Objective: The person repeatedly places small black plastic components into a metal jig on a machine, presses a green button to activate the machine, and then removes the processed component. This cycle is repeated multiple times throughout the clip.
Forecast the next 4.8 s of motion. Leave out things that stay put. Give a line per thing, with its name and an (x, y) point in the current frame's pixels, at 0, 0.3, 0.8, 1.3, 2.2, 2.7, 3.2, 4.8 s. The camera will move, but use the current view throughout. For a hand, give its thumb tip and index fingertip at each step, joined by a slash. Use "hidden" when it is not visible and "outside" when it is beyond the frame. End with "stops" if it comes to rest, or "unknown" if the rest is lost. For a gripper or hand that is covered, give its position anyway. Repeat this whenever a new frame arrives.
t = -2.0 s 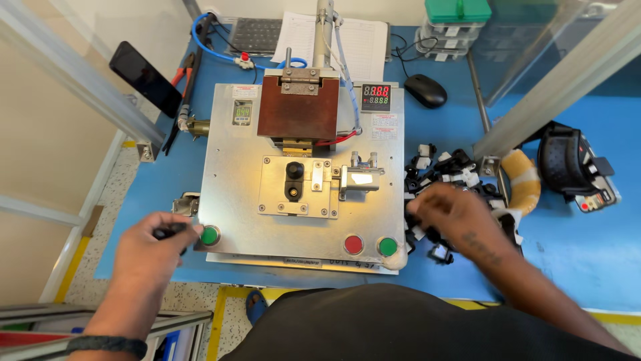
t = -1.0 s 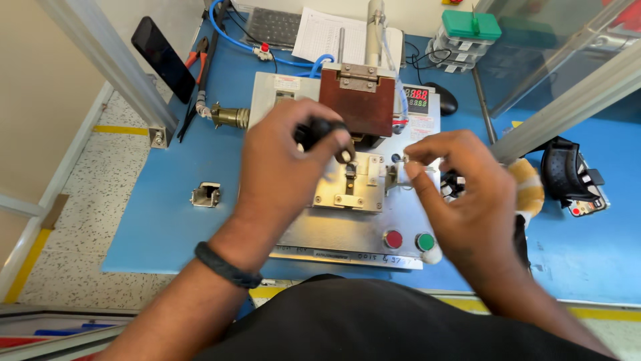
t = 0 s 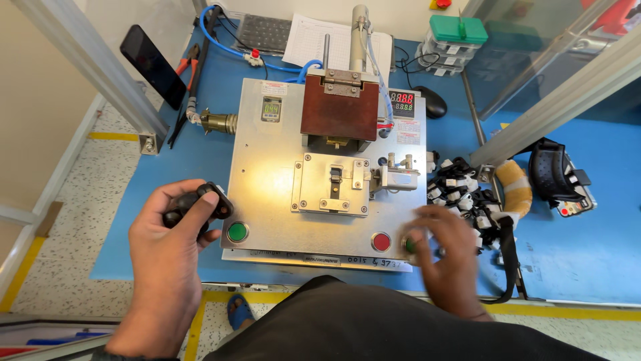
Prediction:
bunch of black plastic components: (183, 209) (187, 224) (189, 233) (204, 240) (218, 230) (214, 226) (209, 228) (142, 252)
small black plastic component: (216, 201) (216, 218) (216, 228) hidden hidden hidden hidden hidden
small black plastic component: hidden hidden hidden (439, 158) (340, 173) (339, 172) (338, 173) (338, 181)
left hand: (209, 197)/(202, 188) (225, 213)/(209, 204) (223, 224)/(206, 210) (236, 238)/(233, 231) (253, 232)/(223, 232) (248, 236)/(224, 231) (242, 241)/(223, 230) (172, 242)/(162, 242)
right hand: (413, 232)/(415, 226) (425, 199)/(429, 181) (409, 188)/(409, 169) (446, 147)/(453, 146) (320, 166)/(341, 169) (319, 165)/(338, 169) (314, 164)/(335, 167) (352, 193)/(356, 175)

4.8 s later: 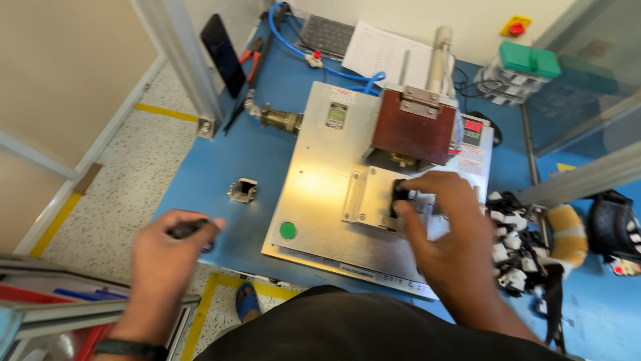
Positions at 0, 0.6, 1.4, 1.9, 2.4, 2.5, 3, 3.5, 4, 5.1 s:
small black plastic component: (400, 198) (409, 199) (405, 201) (396, 192) (402, 199) (400, 200) (400, 200) (400, 200) (402, 193) (250, 208)
right hand: (411, 212)/(420, 195) (420, 203)/(420, 200) (428, 187)/(422, 192) (411, 192)/(409, 187) (389, 261)/(405, 231) (419, 272)/(442, 246) (463, 280)/(457, 270) (499, 271)/(503, 260) (534, 247)/(529, 237) (396, 218)/(409, 205)

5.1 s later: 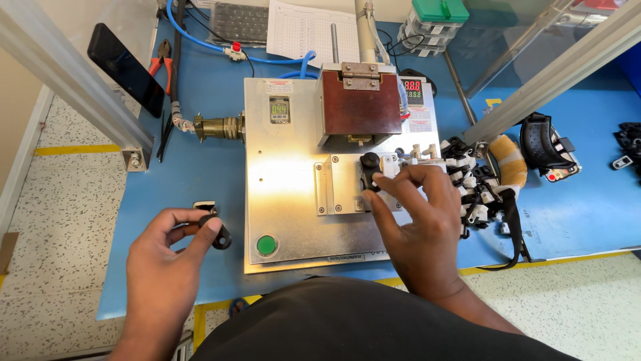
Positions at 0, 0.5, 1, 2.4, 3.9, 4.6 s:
small black plastic component: (215, 232) (223, 241) (226, 251) (229, 246) (238, 245) (238, 244)
left hand: (217, 223)/(209, 219) (238, 230)/(237, 222) (258, 246)/(252, 238) (262, 246)/(257, 240) (277, 259)/(265, 236) (279, 259)/(269, 233)
right hand: (369, 197)/(378, 181) (391, 224)/(394, 196) (412, 243)/(409, 227) (403, 263)/(393, 203) (367, 186)/(371, 177) (368, 173)/(371, 173)

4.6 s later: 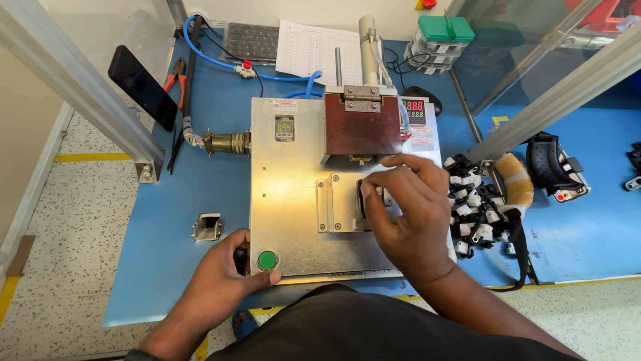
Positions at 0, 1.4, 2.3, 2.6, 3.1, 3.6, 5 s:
small black plastic component: (240, 257) (219, 260) (337, 191) (279, 209) (184, 239) hidden hidden
small black plastic component: (364, 198) (317, 194) (334, 187) (348, 187) (217, 230) (224, 253) (205, 258)
small black plastic component: hidden hidden (454, 176) (409, 165) (369, 194) stops
left hand: (280, 274)/(271, 247) (246, 257)/(243, 250) (370, 202)/(355, 182) (380, 183)/(362, 173) (220, 220)/(214, 219) (263, 259)/(250, 252) (219, 245)/(216, 243)
right hand: (368, 192)/(370, 193) (425, 248)/(418, 235) (470, 180)/(468, 168) (428, 168)/(421, 152) (369, 224)/(365, 201) (424, 239)/(433, 219) (373, 204)/(369, 200)

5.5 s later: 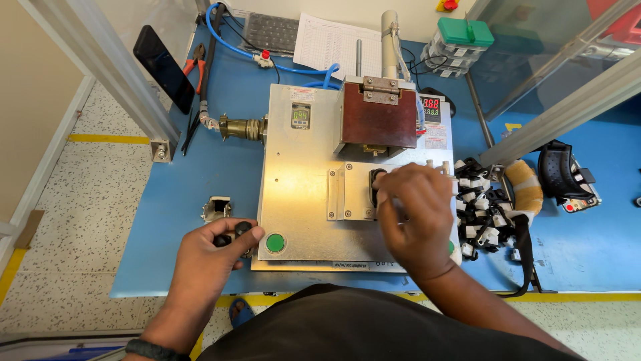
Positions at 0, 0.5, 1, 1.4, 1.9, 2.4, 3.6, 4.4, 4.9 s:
small black plastic component: (234, 234) (242, 237) (232, 237) (223, 236) (245, 225) hidden hidden hidden hidden
small black plastic component: (378, 188) (376, 187) (376, 187) (376, 187) (376, 187) (375, 180) (236, 236) (167, 272) hidden
small black plastic component: hidden hidden hidden hidden (442, 181) (482, 153) (376, 187) (376, 187) (378, 179)
left hand: (259, 231)/(258, 231) (276, 240)/(267, 236) (264, 247)/(254, 239) (255, 245)/(243, 237) (276, 216)/(265, 213) (387, 184)/(373, 166) (271, 242)/(255, 240) (196, 263)/(183, 266) unknown
right hand: (385, 187)/(380, 185) (377, 212)/(375, 195) (436, 255)/(442, 238) (430, 246)/(425, 236) (439, 184)/(437, 173) (505, 160)/(492, 148) (434, 242)/(446, 228) (424, 206)/(435, 182) (379, 192)/(383, 188)

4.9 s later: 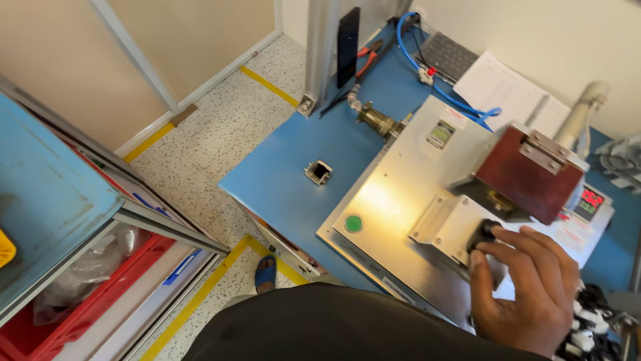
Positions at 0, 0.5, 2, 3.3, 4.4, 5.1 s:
small black plastic component: (483, 237) (489, 248) (447, 234) (452, 227) (312, 207) (314, 208)
small black plastic component: hidden hidden hidden (588, 293) (474, 243) (474, 243)
right hand: (478, 249)/(485, 249) (494, 251)/(490, 254) (503, 344)/(505, 336) (621, 302)/(603, 285) (526, 323)/(561, 327) (523, 310)/(553, 299)

